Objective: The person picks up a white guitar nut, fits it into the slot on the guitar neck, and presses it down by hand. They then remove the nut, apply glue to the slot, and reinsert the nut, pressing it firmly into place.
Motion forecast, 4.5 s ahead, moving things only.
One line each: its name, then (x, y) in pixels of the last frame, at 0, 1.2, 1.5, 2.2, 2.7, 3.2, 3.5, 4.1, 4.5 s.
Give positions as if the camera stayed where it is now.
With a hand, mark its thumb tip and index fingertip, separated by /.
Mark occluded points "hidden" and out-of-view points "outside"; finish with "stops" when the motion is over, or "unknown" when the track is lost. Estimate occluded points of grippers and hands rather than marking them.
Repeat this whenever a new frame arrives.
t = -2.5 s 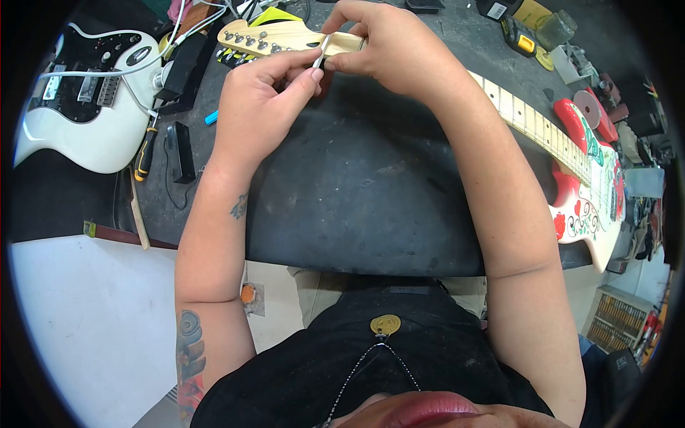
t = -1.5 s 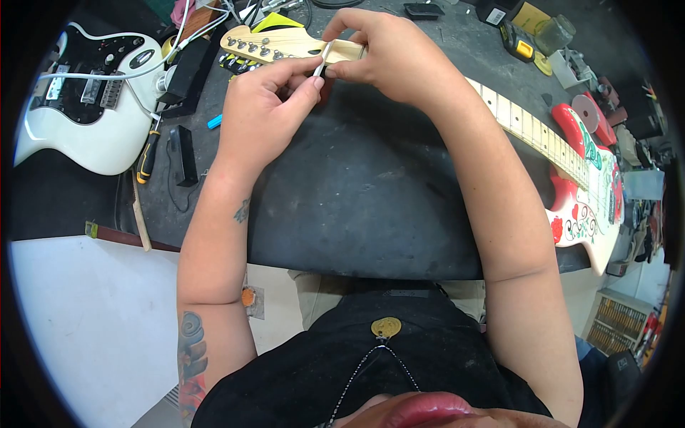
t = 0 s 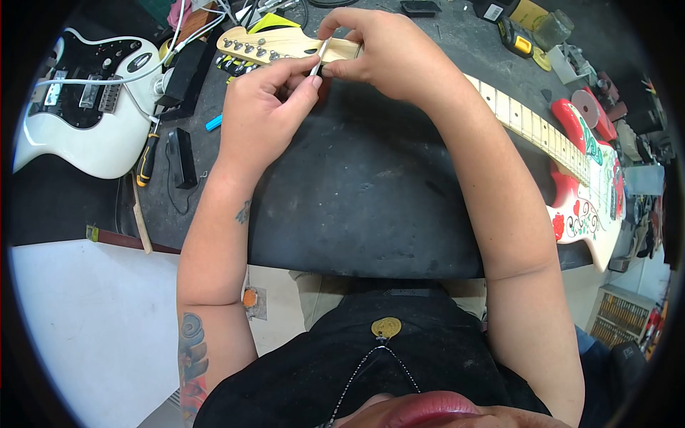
left hand: (315, 81)/(316, 63) (315, 81)/(316, 64) (314, 79)/(317, 63) (308, 55)/(313, 36) (310, 56)/(315, 40) (297, 62)/(300, 39) (323, 82)/(309, 44) (317, 86)/(321, 53) (317, 81)/(322, 55)
right hand: (332, 65)/(332, 36) (328, 64)/(336, 38) (328, 65)/(338, 36) (334, 69)/(334, 34) (332, 70)/(345, 36) (335, 68)/(345, 47) (331, 72)/(347, 48) (332, 72)/(345, 42) (333, 70)/(346, 42)

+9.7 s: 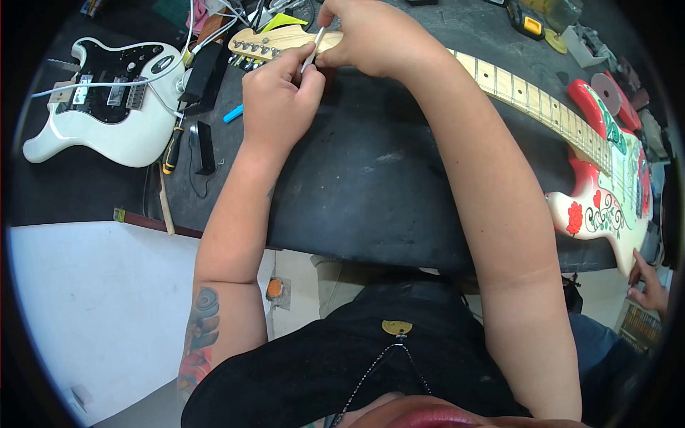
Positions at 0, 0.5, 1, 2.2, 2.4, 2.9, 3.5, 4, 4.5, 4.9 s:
white guitar nut blank: (314, 49) (313, 50) (313, 50) (313, 49) (314, 50) (313, 50) (290, 31) (272, 24) (392, 122) (393, 131)
left hand: (311, 67)/(312, 47) (313, 67)/(312, 49) (312, 68)/(313, 50) (312, 67)/(313, 47) (313, 68)/(313, 48) (312, 67)/(314, 48) (281, 56)/(288, 37) (256, 51)/(265, 42) (366, 116)/(373, 111) (365, 122)/(377, 117)
right hand: (326, 50)/(332, 24) (326, 49)/(331, 26) (323, 52)/(327, 26) (326, 54)/(329, 28) (327, 51)/(330, 26) (326, 43)/(331, 21) (325, 67)/(340, 38) (339, 26)/outside (241, 242)/(242, 225) (239, 222)/(240, 210)

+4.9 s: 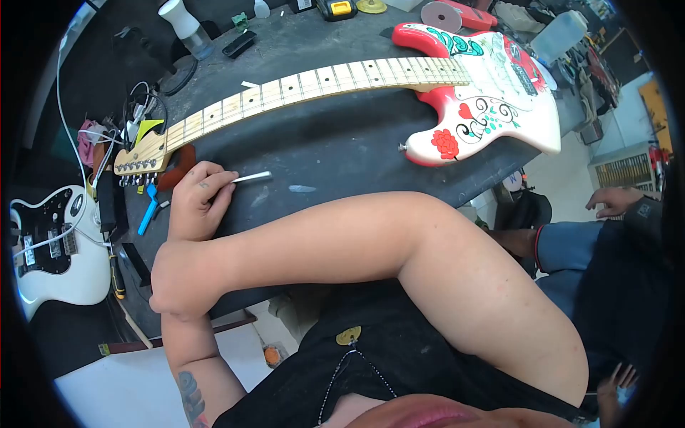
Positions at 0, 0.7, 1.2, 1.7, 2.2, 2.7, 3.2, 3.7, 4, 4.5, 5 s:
white guitar nut blank: (250, 178) (244, 175) (242, 173) (241, 173) (240, 166) (233, 165) (193, 143) (189, 145) (135, 161) (160, 173) (161, 166)
left hand: (227, 184)/(232, 175) (224, 184)/(226, 177) (222, 183)/(224, 175) (222, 184)/(223, 177) (221, 182)/(222, 175) (212, 176)/(219, 168) (184, 178)/(193, 167) (181, 177)/(190, 167) (145, 178)/(130, 162) (161, 192)/(158, 174) (163, 191)/(160, 169)
right hand: (181, 308)/(179, 299) (182, 308)/(180, 300) (183, 308)/(181, 299) (183, 308)/(180, 301) (185, 308)/(181, 299) (185, 305)/(181, 297) (190, 314)/(186, 305) (191, 316)/(187, 306) (193, 324)/(192, 315) (196, 335)/(196, 324) (197, 336)/(197, 324)

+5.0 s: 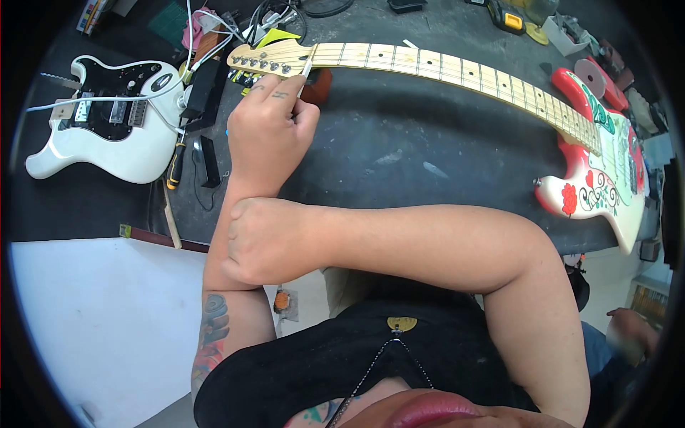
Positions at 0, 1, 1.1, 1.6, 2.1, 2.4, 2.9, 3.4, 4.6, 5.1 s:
white guitar nut blank: (304, 75) (305, 81) (297, 86) (296, 67) (304, 75) (307, 73) (312, 61) (312, 62) (290, 39) (284, 43)
left hand: (293, 101)/(302, 77) (306, 92)/(306, 74) (300, 86)/(299, 69) (291, 75)/(285, 62) (303, 86)/(304, 67) (307, 85)/(307, 67) (312, 83)/(312, 60) (311, 84)/(311, 62) (296, 75)/(299, 53) (289, 78)/(295, 61)
right hand: (253, 265)/(263, 254) (254, 256)/(264, 246) (253, 258)/(263, 248) (255, 256)/(263, 247) (254, 255)/(264, 246) (254, 255)/(264, 246) (254, 251)/(263, 242) (252, 251)/(262, 243) (308, 25)/(328, 21) (318, 62)/(321, 43)

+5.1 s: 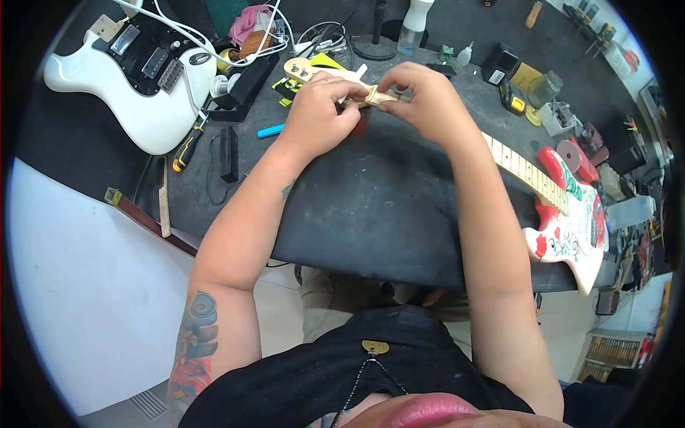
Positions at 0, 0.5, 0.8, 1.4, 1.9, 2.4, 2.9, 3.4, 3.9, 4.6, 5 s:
white guitar nut blank: (359, 74) (358, 71) (361, 72) (365, 73) (361, 74) (363, 72) (361, 72) (346, 104) (357, 112) (363, 116) (370, 105)
left hand: (352, 105)/(361, 93) (354, 110)/(362, 92) (353, 112)/(363, 93) (357, 121)/(367, 96) (358, 120)/(366, 96) (357, 120)/(367, 94) (357, 115)/(367, 92) (349, 107)/(358, 87) (355, 117)/(364, 99) (363, 121)/(373, 99) (366, 127)/(374, 94)
right hand: (381, 102)/(385, 86) (383, 103)/(391, 99) (382, 103)/(390, 94) (376, 106)/(390, 101) (371, 111)/(365, 85) (372, 102)/(372, 84) (378, 105)/(369, 82) (380, 109)/(381, 79) (382, 113)/(392, 98) stops

